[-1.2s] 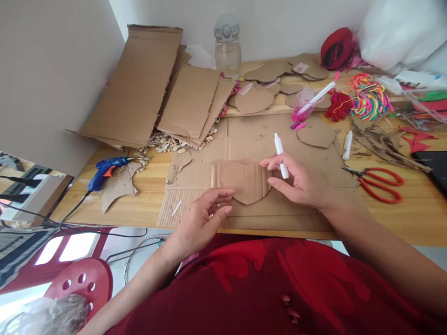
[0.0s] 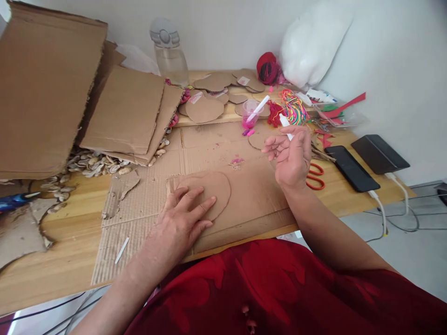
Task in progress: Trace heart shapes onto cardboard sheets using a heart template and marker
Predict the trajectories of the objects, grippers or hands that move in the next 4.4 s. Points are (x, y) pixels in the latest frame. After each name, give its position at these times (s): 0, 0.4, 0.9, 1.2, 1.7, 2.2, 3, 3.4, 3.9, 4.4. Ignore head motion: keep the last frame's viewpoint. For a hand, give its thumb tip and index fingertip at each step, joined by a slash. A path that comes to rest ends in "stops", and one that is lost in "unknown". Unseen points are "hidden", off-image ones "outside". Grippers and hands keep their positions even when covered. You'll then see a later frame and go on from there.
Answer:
white marker: (287, 128) (253, 148) (237, 161) (236, 162) (234, 163) (234, 163) (236, 162) (236, 162) (237, 161) (238, 158)
right hand: (299, 130)/(283, 133) (252, 155)/(244, 154) (232, 179)/(225, 172) (231, 179)/(224, 174) (229, 178)/(223, 174) (229, 176)/(223, 173) (231, 175)/(226, 173) (231, 175)/(226, 173) (232, 174)/(226, 172) (232, 171)/(227, 169)

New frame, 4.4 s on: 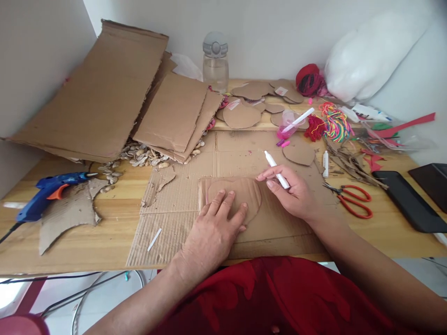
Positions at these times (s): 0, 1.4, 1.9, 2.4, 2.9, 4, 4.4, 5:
white marker: (277, 169) (257, 185) (256, 183) stops
left hand: (239, 223)/(244, 207) (214, 208)/(232, 201) (183, 213)/(190, 204) (205, 211)/(213, 199) (215, 223)/(231, 214) (215, 231)/(216, 232) (217, 225)/(221, 222) (211, 206)/(221, 202)
right hand: (268, 181)/(262, 178) (244, 213)/(246, 198) stops

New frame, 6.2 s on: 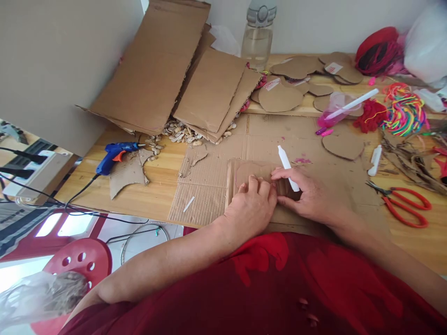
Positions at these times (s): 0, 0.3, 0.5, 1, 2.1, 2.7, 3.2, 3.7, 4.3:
heart-shaped cardboard template: (257, 181) (257, 180) (259, 181) (262, 181) (253, 190) stops
white marker: (288, 167) (289, 168) (305, 163) (315, 151) (235, 172) (236, 173) (236, 176) (240, 181) (238, 177)
left hand: (267, 198)/(271, 183) (266, 199)/(271, 187) (263, 197)/(274, 186) (267, 198)/(278, 182) (265, 198)/(272, 192) (264, 197)/(272, 188) (265, 196)/(273, 188) stops
right hand: (274, 196)/(272, 179) (275, 195)/(274, 177) (293, 177)/(289, 168) (318, 142)/(296, 153) (227, 181)/(233, 181) (228, 183)/(236, 183) (231, 187)/(237, 187) (235, 191)/(242, 190) (232, 187)/(240, 187)

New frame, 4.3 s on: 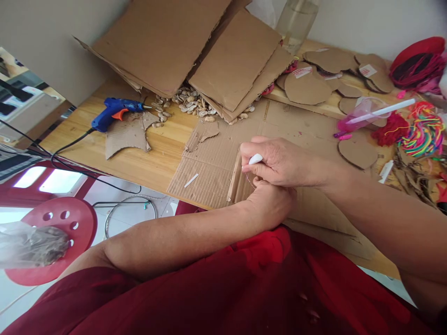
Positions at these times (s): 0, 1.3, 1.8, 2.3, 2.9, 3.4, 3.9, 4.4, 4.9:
heart-shaped cardboard template: (260, 181) (261, 178) (262, 175) (263, 177) (265, 173) (265, 174) (266, 171) stops
white marker: (254, 161) (254, 153) (250, 149) (248, 155) (251, 142) (247, 147) (251, 138) (258, 135) (254, 135)
left hand: (274, 192)/(282, 183) (275, 190)/(277, 185) (275, 187)/(278, 184) (275, 187)/(277, 184) (274, 185)/(281, 177) (274, 185)/(281, 177) (275, 185)/(286, 174) (278, 187)/(290, 170) (279, 190)/(289, 170)
right hand: (244, 170)/(253, 171) (244, 161)/(250, 162) (240, 156)/(248, 157) (239, 160)/(247, 159) (241, 150)/(248, 150) (240, 150)/(247, 150) (242, 146)/(249, 146) (248, 140)/(255, 141) (248, 140)/(255, 141)

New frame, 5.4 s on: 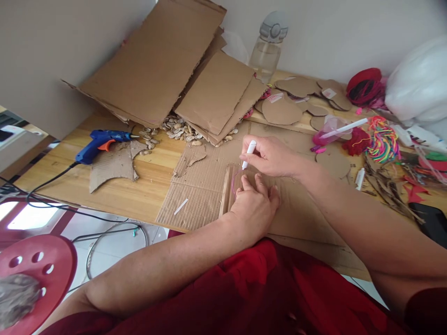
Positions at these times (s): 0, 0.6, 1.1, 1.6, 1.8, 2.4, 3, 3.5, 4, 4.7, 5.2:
white marker: (249, 154) (249, 155) (260, 155) (272, 160) (268, 160) (254, 154) (272, 161) (274, 159) (278, 158) (276, 158) (288, 160)
left hand: (267, 208)/(275, 187) (264, 209)/(274, 187) (263, 209)/(274, 187) (262, 208)/(274, 186) (259, 208)/(274, 186) stops
right hand: (239, 157)/(245, 159) (245, 157)/(249, 158) (252, 157)/(257, 159) (262, 161)/(267, 164) (262, 160)/(268, 163) (247, 156)/(253, 159) (264, 162)/(269, 165) (267, 160)/(272, 162) (269, 159)/(274, 162) (268, 160)/(273, 162) (281, 160)/(287, 164)

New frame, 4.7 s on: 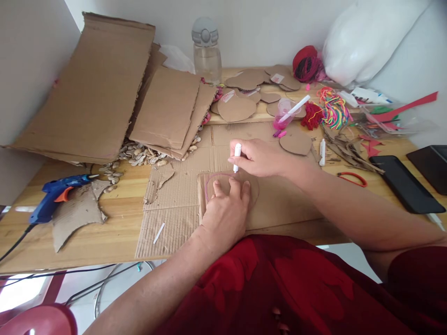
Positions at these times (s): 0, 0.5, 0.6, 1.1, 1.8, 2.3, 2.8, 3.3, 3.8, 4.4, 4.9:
white marker: (237, 156) (248, 155) (242, 157) (249, 155) (264, 162) (260, 158) (257, 159) (268, 164) (271, 171) (271, 175) (265, 164)
right hand: (230, 160)/(235, 161) (242, 157)/(248, 159) (236, 159)/(242, 160) (240, 157)/(246, 158) (256, 163)/(263, 166) (253, 159)/(258, 163) (251, 159)/(257, 162) (261, 166)/(267, 170) (264, 171)/(270, 174) (265, 175)/(271, 178) (259, 165)/(265, 167)

